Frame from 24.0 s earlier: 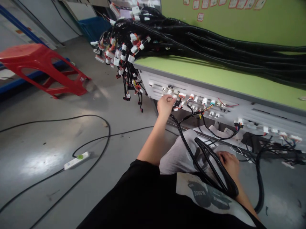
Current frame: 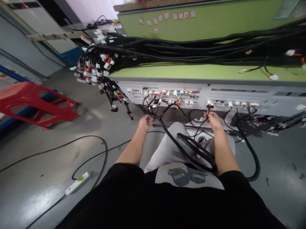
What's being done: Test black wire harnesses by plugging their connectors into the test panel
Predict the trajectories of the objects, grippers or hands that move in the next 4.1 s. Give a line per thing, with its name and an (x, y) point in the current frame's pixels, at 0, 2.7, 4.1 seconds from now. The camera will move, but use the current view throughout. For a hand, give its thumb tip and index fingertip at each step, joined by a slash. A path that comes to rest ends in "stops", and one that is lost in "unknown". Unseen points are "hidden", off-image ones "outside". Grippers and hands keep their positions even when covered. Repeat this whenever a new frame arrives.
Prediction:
black wire harness: (184, 153) (159, 163) (169, 156)
right hand: (206, 110)/(206, 113) (246, 126)/(244, 131) (222, 129)/(223, 119)

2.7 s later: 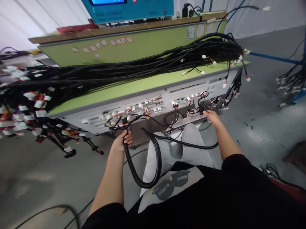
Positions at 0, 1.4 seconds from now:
black wire harness: (151, 178) (159, 167)
left hand: (127, 131)/(130, 133) (139, 136)/(136, 136)
right hand: (204, 110)/(205, 114) (190, 119)/(188, 112)

